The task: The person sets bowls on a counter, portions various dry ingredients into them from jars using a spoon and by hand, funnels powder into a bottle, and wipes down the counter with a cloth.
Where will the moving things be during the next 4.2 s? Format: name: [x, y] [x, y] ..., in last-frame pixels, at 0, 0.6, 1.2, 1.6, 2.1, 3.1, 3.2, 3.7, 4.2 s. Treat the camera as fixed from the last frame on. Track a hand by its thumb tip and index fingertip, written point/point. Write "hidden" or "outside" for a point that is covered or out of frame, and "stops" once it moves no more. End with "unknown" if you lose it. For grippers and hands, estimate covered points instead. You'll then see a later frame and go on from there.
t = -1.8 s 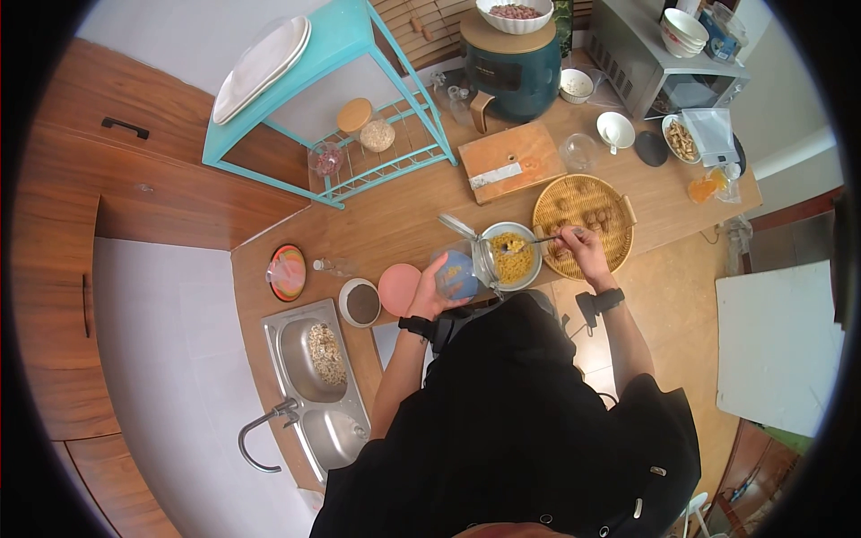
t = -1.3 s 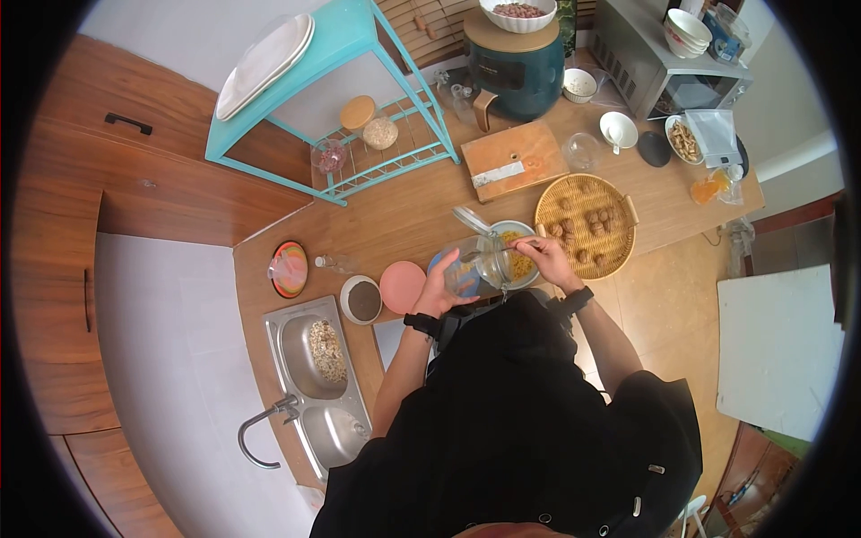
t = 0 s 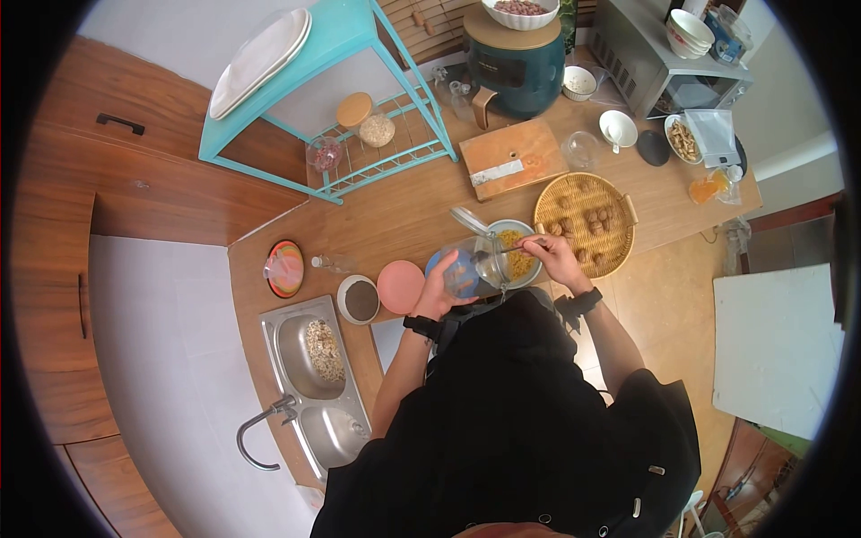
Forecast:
clear glass clip-top jar: [472, 269] [460, 273] [445, 283] [440, 292] [443, 298] [434, 296] [436, 298] [429, 301] [423, 311]
metal spoon: [500, 252] [527, 255] [544, 237] stops
left hand: [455, 252]/[460, 254] [440, 261]/[448, 262] [411, 280]/[431, 272] [402, 287]/[430, 272] [397, 281]/[438, 266] [396, 289]/[425, 273] [398, 292]/[423, 275] [394, 298]/[412, 280] [389, 307]/[410, 288]
right hand: [526, 245]/[519, 245] [562, 239]/[551, 242] [564, 234]/[562, 231] [559, 229]/[563, 224] [451, 216]/[427, 237] [461, 311]/[439, 287] [446, 315]/[425, 277] [438, 319]/[418, 282] [443, 340]/[414, 294]

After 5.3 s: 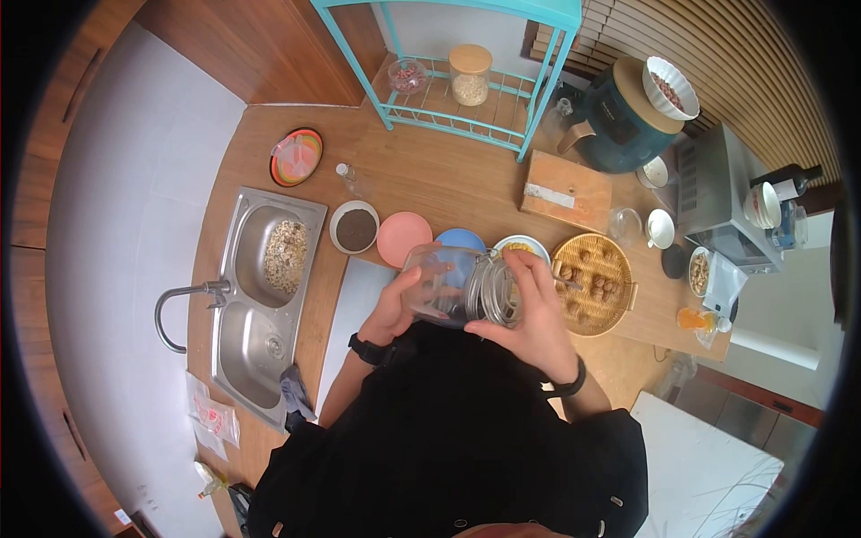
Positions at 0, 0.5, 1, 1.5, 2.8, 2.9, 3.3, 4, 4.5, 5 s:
clear glass clip-top jar: [456, 286] [460, 285] [453, 254] [513, 185] [577, 184] stops
metal spoon: [566, 282] [566, 282] [566, 282] [566, 282] [566, 282] [566, 282] [566, 282] [566, 282] [561, 268] [555, 268]
small clear glass cup: [408, 75] [408, 75] [408, 75] [408, 75] [408, 75] [408, 75] [409, 68] [409, 80] [435, 208] [450, 224]
left hand: [418, 269]/[438, 248] [427, 267]/[442, 252] [420, 245]/[442, 241] [399, 229]/[418, 226] [366, 160]/[372, 156] [383, 132]/[386, 123] [424, 74]/[415, 52] [429, 96]/[402, 72] [450, 223]/[437, 182] [465, 245]/[455, 200]
right hand: [476, 329]/[507, 253] [469, 308]/[511, 249] [460, 257]/[483, 206] [520, 187]/[540, 152] [597, 223]/[630, 216] [593, 277]/[619, 277] [520, 414]/[530, 417] [554, 320]/[559, 318] [566, 270]/[562, 272] [581, 283]/[573, 279]

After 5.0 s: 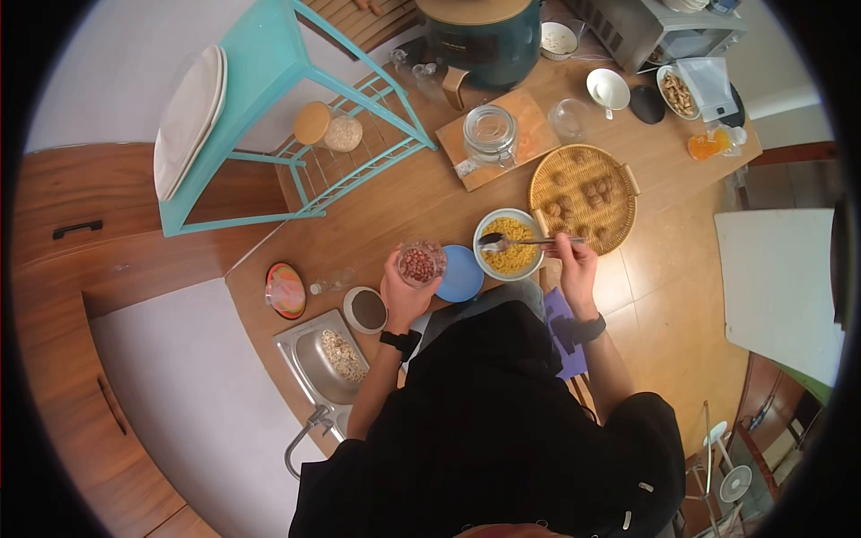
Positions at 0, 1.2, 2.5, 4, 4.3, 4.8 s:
metal spoon: [523, 242] [447, 289] [452, 294] [473, 290] [480, 293] [479, 296]
small clear glass cup: [420, 262] [424, 281] [431, 283] [445, 282] stops
left hand: [439, 278]/[402, 250] [428, 299]/[422, 266] [430, 301]/[426, 268] [436, 300]/[444, 268] stops
right hand: [557, 238]/[548, 239] [467, 289]/[461, 291] [462, 314]/[462, 307] [482, 296]/[475, 293] [498, 298]/[489, 296] [499, 301]/[493, 300]

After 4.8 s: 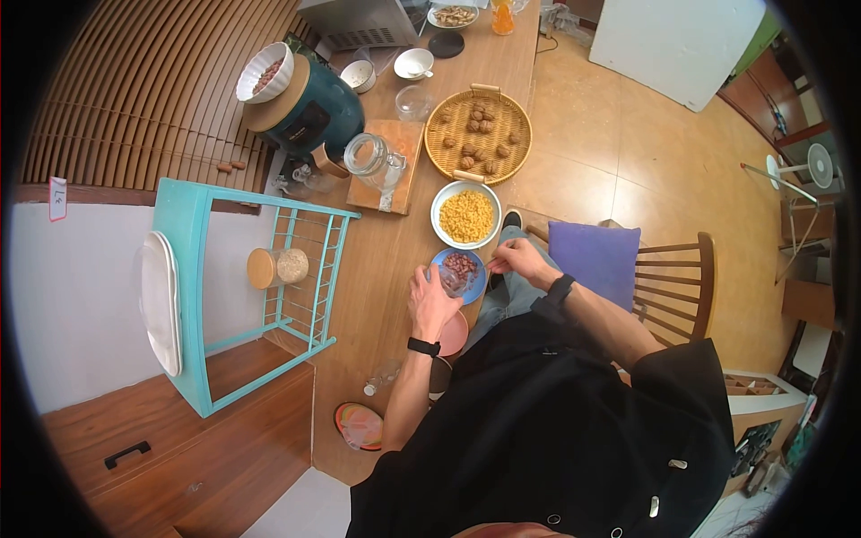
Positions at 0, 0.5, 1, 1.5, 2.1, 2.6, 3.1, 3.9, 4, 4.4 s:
metal spoon: [482, 265] [466, 278] stops
small clear glass cup: [451, 280] [446, 285] [451, 281] [454, 282] [447, 285] [445, 285] [449, 288] [444, 293] [439, 292] [431, 302]
left hand: [457, 297]/[435, 267] [456, 305]/[437, 271] [458, 303]/[437, 270] [462, 300]/[438, 266] [455, 304]/[429, 274] [452, 303]/[429, 273] [455, 303]/[440, 270] [450, 306]/[431, 277] [450, 304]/[428, 276] [447, 313]/[416, 286]
right hand: [495, 249]/[492, 256] [485, 283]/[482, 277] [494, 286]/[483, 278] [489, 287]/[484, 283] [509, 282]/[500, 274] [495, 285]/[494, 279] [487, 289]/[488, 287] [497, 287]/[498, 285] [505, 282]/[504, 279] [499, 280]/[507, 280]

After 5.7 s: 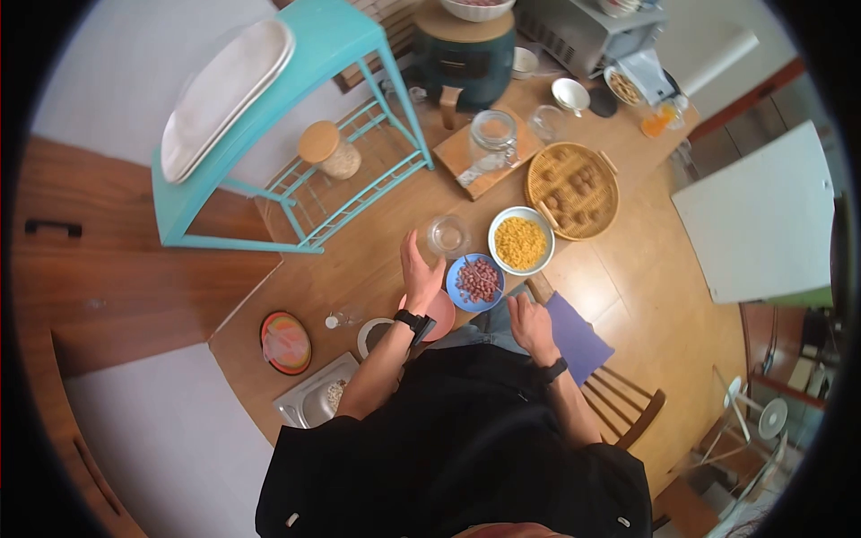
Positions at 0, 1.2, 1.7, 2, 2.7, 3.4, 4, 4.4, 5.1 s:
metal spoon: hidden [482, 262] [420, 232] [411, 232] [423, 237] [408, 238] stops
glass jar of oats: [338, 157] [372, 211] [407, 268] [402, 274] [407, 272] [404, 272] [406, 272] [405, 272] [399, 268]
round wooden lid: [318, 141] [352, 211] [401, 263] [396, 269] [401, 265] [400, 265] [401, 266] [401, 266] [387, 268]
left hand: [442, 257]/[414, 231] [374, 228]/[343, 184] [416, 280]/[394, 238] [416, 283]/[395, 244] [418, 272]/[404, 246] [417, 271]/[401, 247] [418, 275]/[407, 251] [418, 276]/[407, 252] [406, 270]/[394, 250]
right hand: [510, 301]/[520, 306] [503, 278]/[505, 289] [428, 259]/[440, 265] [417, 263]/[423, 263] [424, 265]/[424, 264] [422, 267]/[428, 266] [423, 271]/[428, 267] stops

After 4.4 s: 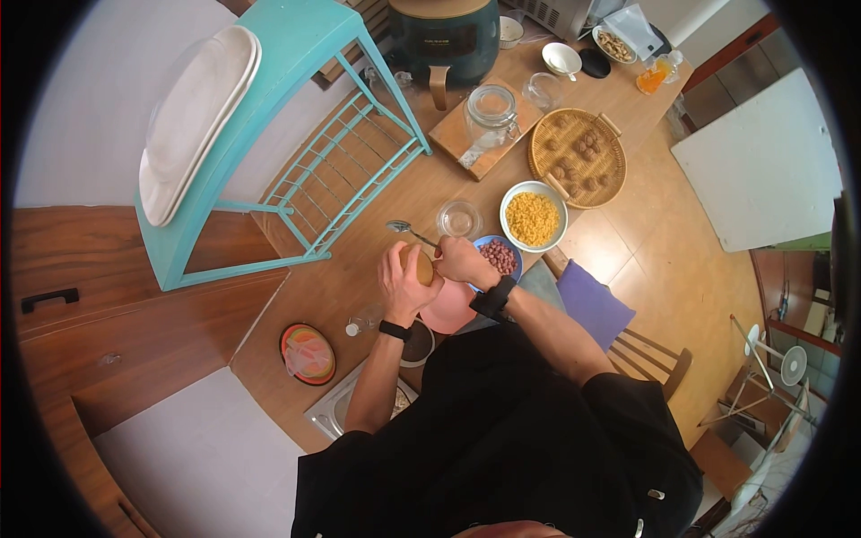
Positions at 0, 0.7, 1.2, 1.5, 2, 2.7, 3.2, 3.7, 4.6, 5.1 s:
metal spoon: [416, 235] [416, 236] [421, 236] [446, 251] [480, 247] [472, 260] [434, 322] [426, 333] [460, 299] [453, 301]
glass jar of oats: [420, 268] [413, 264] [408, 269] [408, 269] [408, 269] [408, 262] [421, 336] [422, 340] [435, 330] [438, 326]
round wooden lid: [416, 264] [402, 268] [367, 268] [361, 250] [377, 250] stops
left hand: [435, 271]/[420, 247] [422, 267]/[406, 249] [360, 276]/[343, 268] [362, 256]/[339, 257] [378, 269]/[364, 259] [435, 271]/[384, 252] [444, 342]/[399, 321] [442, 355]/[401, 322] [451, 344]/[416, 310] [452, 345]/[417, 313]
right hand: [440, 264]/[441, 258] [435, 267]/[440, 258] [436, 266]/[447, 258] [470, 273]/[483, 273] [500, 273]/[512, 276] [509, 276]/[506, 272] [443, 321]/[439, 315] [435, 327]/[433, 324] [475, 281]/[475, 289] [472, 305]/[470, 299]

